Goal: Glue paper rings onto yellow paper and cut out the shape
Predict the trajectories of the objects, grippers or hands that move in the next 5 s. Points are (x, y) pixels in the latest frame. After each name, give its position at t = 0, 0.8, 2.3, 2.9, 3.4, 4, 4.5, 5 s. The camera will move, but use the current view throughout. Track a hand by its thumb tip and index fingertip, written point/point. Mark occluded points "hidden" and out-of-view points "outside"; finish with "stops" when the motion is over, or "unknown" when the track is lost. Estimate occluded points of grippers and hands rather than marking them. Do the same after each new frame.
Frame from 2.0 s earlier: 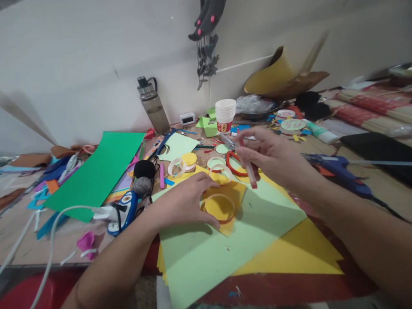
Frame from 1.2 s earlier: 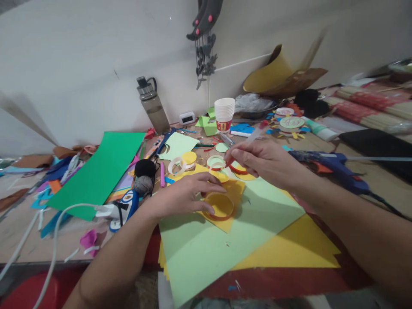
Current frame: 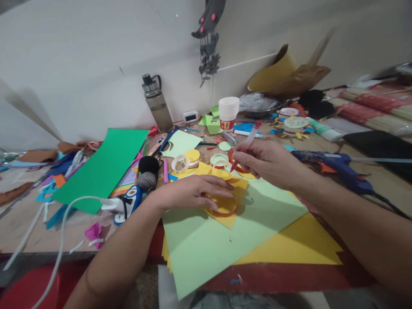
white pen with red ends: (246, 146) (244, 148) (252, 173) (252, 172) (253, 175) stops
left hand: (221, 210)/(243, 202) (220, 210)/(238, 200) (220, 213)/(236, 195) (220, 216)/(232, 193) (220, 217)/(233, 197) (222, 215)/(234, 200) (225, 217)/(239, 195) (225, 217)/(239, 197)
right hand: (231, 153)/(236, 164) (230, 154)/(237, 168) (237, 177)/(241, 185) (237, 177)/(243, 187) (238, 179)/(243, 191) stops

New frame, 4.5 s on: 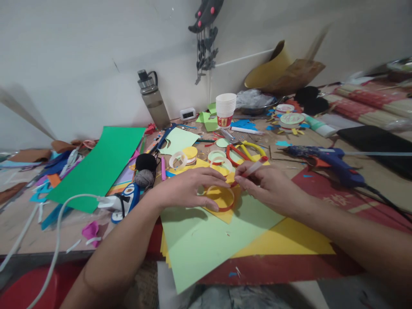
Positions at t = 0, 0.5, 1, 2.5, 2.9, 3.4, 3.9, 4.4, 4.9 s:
white pen with red ends: (248, 171) (249, 172) (248, 172) (252, 184) (252, 189) (248, 200) (246, 206) (243, 211) (241, 236)
left hand: (222, 212)/(236, 190) (222, 212)/(236, 192) (221, 213)/(234, 193) (220, 211)/(232, 191) (221, 212)/(234, 192) (222, 211)/(234, 193) (220, 211)/(233, 193) (220, 209)/(233, 195) (220, 206)/(233, 199)
right hand: (236, 176)/(238, 186) (237, 176)/(239, 186) (235, 174)/(237, 185) (238, 187)/(242, 199) (237, 192)/(243, 206) (234, 202)/(235, 216) (231, 208)/(227, 215) (228, 213)/(225, 217) (225, 229)/(214, 225)

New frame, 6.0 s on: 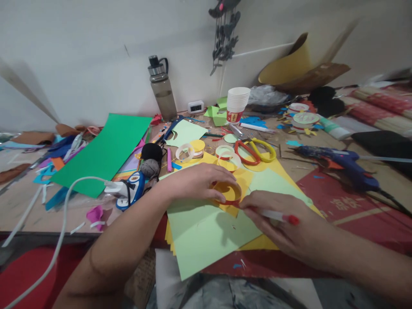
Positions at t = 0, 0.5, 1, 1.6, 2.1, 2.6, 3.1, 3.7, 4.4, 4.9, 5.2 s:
white pen with red ends: (265, 212) (285, 179) (282, 169) (277, 168) (264, 167) (266, 170) (268, 173) (266, 174) (269, 174) (267, 157) (267, 158)
left hand: (228, 201)/(243, 194) (227, 202)/(243, 190) (228, 204)/(241, 191) (226, 204)/(238, 187) (226, 201)/(235, 184) (230, 202)/(244, 181) (230, 203)/(242, 186) (230, 204)/(242, 183) (231, 208)/(244, 180) (222, 191)/(228, 181) (226, 189)/(231, 181)
right hand: (249, 210)/(244, 214) (265, 180)/(260, 192) (261, 169)/(255, 179) (258, 169)/(256, 181) (250, 168)/(248, 179) (254, 170)/(251, 180) (255, 173)/(252, 183) (253, 173)/(250, 182) (254, 173)/(251, 184) (251, 158)/(249, 169) (251, 159)/(249, 170)

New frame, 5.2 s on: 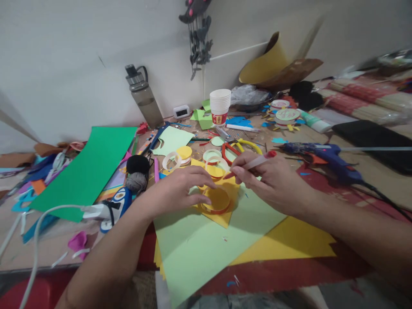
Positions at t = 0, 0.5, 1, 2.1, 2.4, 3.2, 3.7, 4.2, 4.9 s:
white pen with red ends: (250, 165) (248, 165) (248, 167) (232, 168) (233, 165) (245, 169) (242, 163) (241, 161) (216, 169)
left hand: (213, 201)/(219, 191) (222, 205)/(227, 191) (215, 208)/(226, 193) (217, 203)/(220, 202) (217, 202)/(219, 204) (218, 202)/(217, 207) (219, 206)/(223, 204) (208, 186)/(207, 183) (194, 165)/(194, 170)
right hand: (234, 168)/(234, 179) (234, 168)/(233, 180) (234, 168)/(231, 179) (221, 170)/(222, 183) (221, 168)/(226, 183) (233, 172)/(242, 187) (229, 166)/(239, 182) (226, 163)/(237, 180) (202, 175)/(206, 188)

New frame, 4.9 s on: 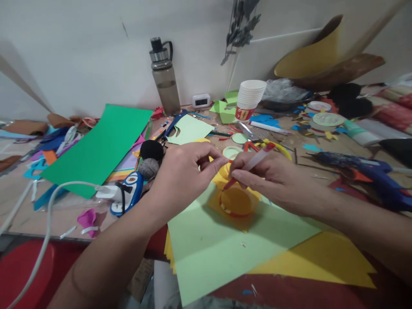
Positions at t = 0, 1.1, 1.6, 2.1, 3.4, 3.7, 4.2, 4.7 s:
white pen with red ends: (249, 166) (275, 146) (280, 194) (258, 173) (281, 140) (284, 139) (290, 138) (294, 135)
large red paper ring: (236, 203) (236, 203) (236, 203) (254, 192) (244, 175) (244, 175) (245, 176) (248, 174)
small red and white paper ring: hidden (237, 160) (245, 171) (233, 158) (222, 146) stops
yellow paper scrap: (239, 199) (239, 199) (237, 195) (239, 196) (231, 204) stops
left hand: (223, 158)/(222, 163) (227, 171)/(226, 178) (218, 176)/(218, 179) (217, 198)/(214, 202) (252, 188)/(253, 170) (248, 183)/(255, 170) (247, 182)/(253, 167) (249, 183)/(251, 166)
right hand: (232, 170)/(231, 185) (253, 146)/(244, 155) (265, 187)/(249, 184) (245, 171)/(235, 174) (268, 141)/(254, 153) (270, 137)/(254, 146) (272, 137)/(257, 146) (278, 135)/(262, 141)

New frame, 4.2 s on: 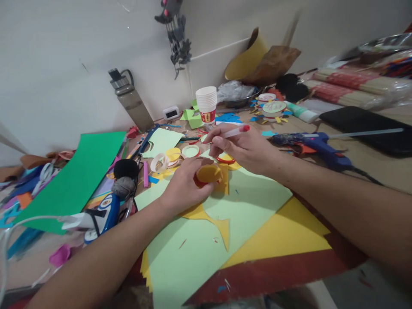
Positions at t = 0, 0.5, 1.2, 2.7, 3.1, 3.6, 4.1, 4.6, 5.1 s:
white pen with red ends: (227, 135) (229, 132) (229, 133) (245, 158) (242, 164) (241, 166) (242, 167) (242, 170) (232, 176)
right hand: (211, 138)/(208, 147) (213, 135)/(210, 142) (212, 137)/(210, 147) (233, 160)/(239, 172) (229, 168)/(235, 179) (226, 171)/(233, 182) (227, 171)/(234, 182) (228, 174)/(230, 183) (219, 180)/(223, 189)

